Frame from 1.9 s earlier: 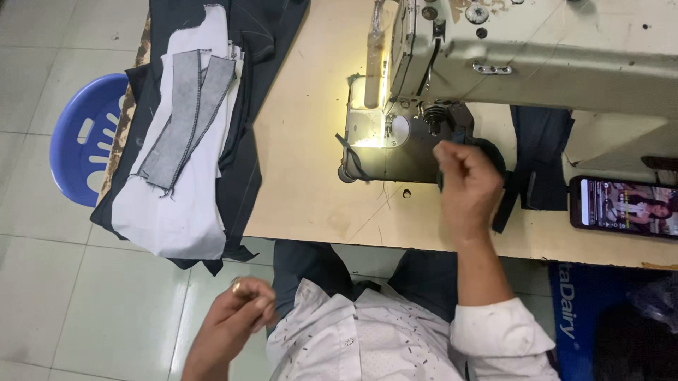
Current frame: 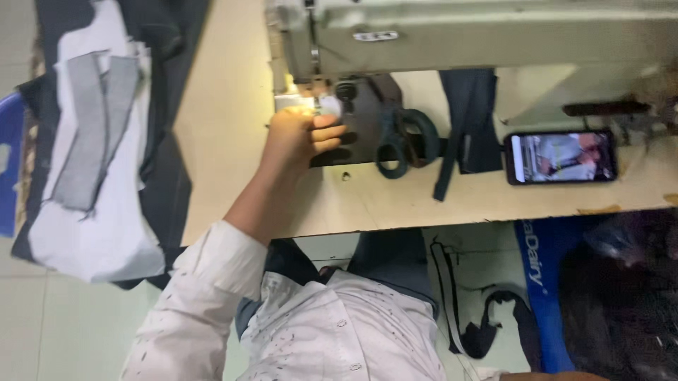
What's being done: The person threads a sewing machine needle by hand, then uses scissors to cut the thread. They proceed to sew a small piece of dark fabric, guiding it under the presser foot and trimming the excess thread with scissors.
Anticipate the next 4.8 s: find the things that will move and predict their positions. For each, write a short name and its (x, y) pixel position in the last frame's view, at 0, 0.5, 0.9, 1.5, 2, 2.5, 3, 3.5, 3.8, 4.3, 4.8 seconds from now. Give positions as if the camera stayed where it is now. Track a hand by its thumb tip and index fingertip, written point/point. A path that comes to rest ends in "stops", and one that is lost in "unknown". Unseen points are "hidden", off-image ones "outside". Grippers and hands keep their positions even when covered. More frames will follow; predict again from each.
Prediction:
hand needle with dark thread: hidden hidden hidden (347, 182) (307, 175) (333, 181) (315, 192) (320, 230) (303, 246) (311, 210) (317, 209)
left hand: (314, 117)/(317, 113) (323, 121)/(330, 115) (276, 121)/(263, 100) (319, 188)/(324, 189) (290, 167)/(295, 168) (325, 175)/(334, 172) (267, 158)/(264, 158) (303, 184)/(313, 181) (304, 177)/(307, 180) (307, 184)/(309, 184) (307, 181)/(313, 184)

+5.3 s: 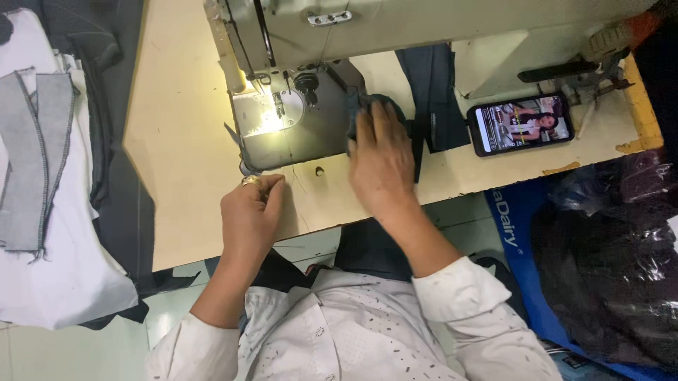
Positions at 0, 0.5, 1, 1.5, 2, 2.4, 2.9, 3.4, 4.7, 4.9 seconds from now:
large scissors with teal handles: (359, 102) (355, 107) (383, 239) (385, 232) (382, 103) (394, 114) stops
small narrow dark fabric strip: (237, 144) (237, 144) (237, 144) (237, 144) (237, 144) (220, 129) (179, 134) (189, 138) stops
hand needle with dark thread: (295, 206) (274, 221) (253, 235) (249, 233) hidden hidden hidden hidden (277, 183) (292, 200)
left hand: (280, 185)/(283, 180) (282, 178)/(284, 173) (262, 170)/(266, 183) (266, 174)/(271, 179) (281, 188)/(284, 180) (250, 163)/(257, 157) (189, 147)/(194, 144) (191, 143)/(198, 143) (266, 187)/(277, 176) (286, 200)/(295, 194)
right hand: (348, 143)/(353, 119) (352, 137)/(363, 106) (416, 293)/(401, 290) (424, 280)/(406, 264) (371, 141)/(400, 119) (310, 155)/(296, 140) (287, 118)/(295, 102) (298, 135)/(285, 126) (285, 182)/(284, 178) (277, 173)/(269, 163)

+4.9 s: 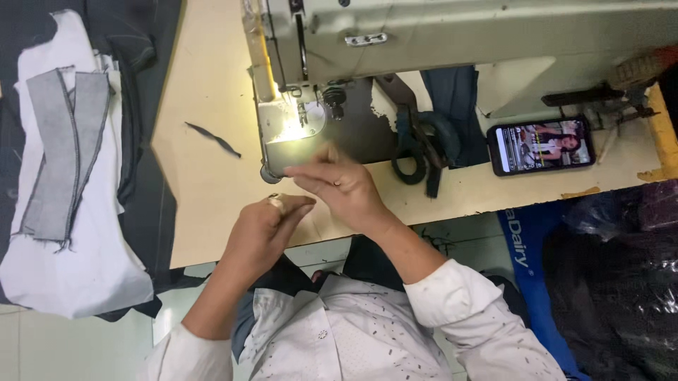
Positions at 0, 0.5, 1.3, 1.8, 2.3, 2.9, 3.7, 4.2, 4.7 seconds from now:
small narrow dark fabric strip: (214, 139) (214, 139) (214, 139) (214, 139) (214, 139) (214, 139) (291, 172) (281, 155) (281, 153)
hand needle with dark thread: (311, 206) (294, 190) (286, 187) (220, 175) (243, 225) (260, 224) (283, 223) (288, 224) (286, 227)
left hand: (305, 205)/(314, 200) (286, 194)/(288, 198) (260, 170)/(257, 174) (78, 169)/(72, 166) (25, 197)/(35, 179) (297, 215)/(293, 202) (282, 173)/(287, 167) (250, 138)/(247, 145) (250, 127)/(246, 140)
right hand: (299, 178)/(292, 169) (294, 184)/(305, 187) (313, 195)/(322, 190) (445, 182)/(452, 178) (371, 265)/(360, 258) (328, 201)/(323, 199) (307, 164)/(306, 158) (311, 165)/(312, 171) (311, 163)/(312, 169)

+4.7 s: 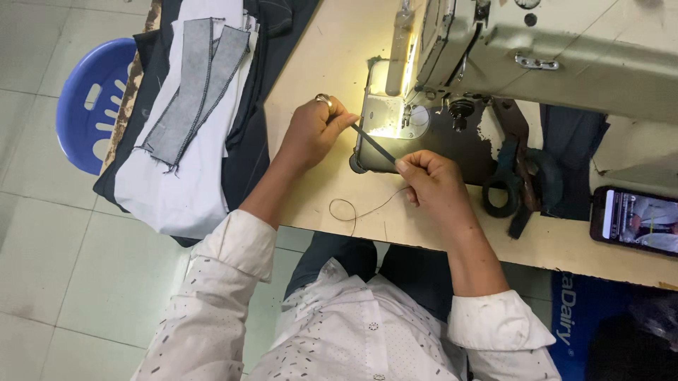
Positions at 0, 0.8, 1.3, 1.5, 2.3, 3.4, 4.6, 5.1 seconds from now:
small narrow dark fabric strip: (375, 145) (352, 111) (340, 113) (340, 114) (341, 114) (342, 115) (355, 122) (344, 115)
hand needle with dark thread: (356, 215) (356, 210) (356, 202) (356, 201) (357, 202) (357, 203) (354, 204) (353, 197)
left hand: (358, 112)/(348, 123) (377, 122)/(369, 125) (368, 111)/(358, 109) (368, 112)/(356, 111) (370, 116)/(353, 109) (369, 118)/(354, 113) (384, 145)/(377, 126) (366, 140)/(365, 123)
right hand: (401, 163)/(398, 169) (383, 137)/(379, 143) (387, 132)/(384, 129) (384, 134)/(379, 133) (379, 136)/(374, 133) (380, 135)/(376, 131) (383, 131)/(387, 133) (543, 172)/(534, 175)

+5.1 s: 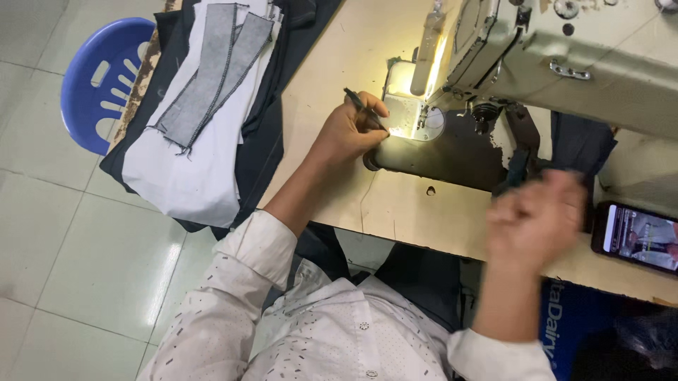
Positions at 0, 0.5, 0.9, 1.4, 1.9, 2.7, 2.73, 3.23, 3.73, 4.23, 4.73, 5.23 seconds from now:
small narrow dark fabric strip: (366, 109) (367, 106) (357, 97) (357, 97) (358, 98) (364, 105) (364, 105) (358, 99) stops
hand needle with dark thread: (368, 190) (450, 172) (411, 136) (385, 131) (386, 131) (402, 127) (406, 127) (400, 127) (395, 127) stops
left hand: (385, 135)/(386, 118) (385, 129)/(383, 112) (383, 115)/(375, 100) (382, 113)/(373, 98) (383, 116)/(374, 101) (390, 128)/(384, 110) (390, 128)/(384, 109) (386, 119)/(378, 104) (384, 115)/(372, 98) (383, 111)/(374, 98) (386, 117)/(376, 104) (385, 120)/(376, 105)
right hand: (558, 177)/(549, 179) (671, 252)/(641, 238) (420, 141)/(418, 127) (387, 138)/(385, 140) (389, 135)/(388, 137) (412, 133)/(410, 126) (416, 133)/(413, 127) (553, 164)/(543, 164) (668, 241)/(669, 228) (391, 135)/(394, 128) stops

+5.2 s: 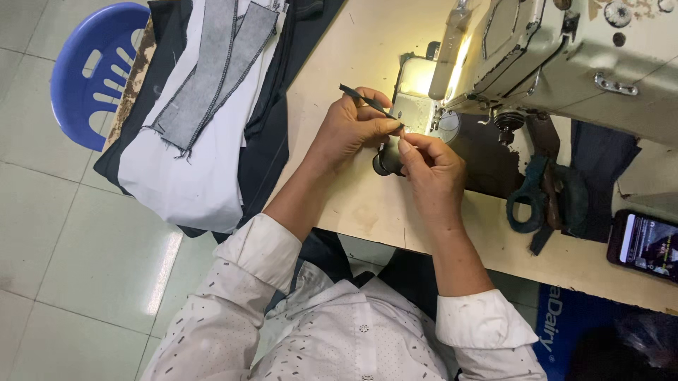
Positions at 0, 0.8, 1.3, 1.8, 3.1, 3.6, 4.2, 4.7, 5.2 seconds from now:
small narrow dark fabric strip: (370, 102) (378, 111) (383, 118) (373, 111) stops
hand needle with dark thread: (404, 132) (415, 141) (427, 164) hidden (415, 142) stops
left hand: (398, 124)/(387, 107) (402, 141)/(396, 115) (403, 147)/(399, 123) (398, 136)/(390, 114) (400, 136)/(392, 116) (399, 135)/(391, 115) (402, 138)/(394, 117) (399, 132)/(392, 113) (399, 132)/(392, 114)
right hand: (402, 144)/(404, 137) (407, 148)/(424, 138) (614, 203)/(597, 170) (668, 263)/(673, 258) (415, 149)/(426, 154) stops

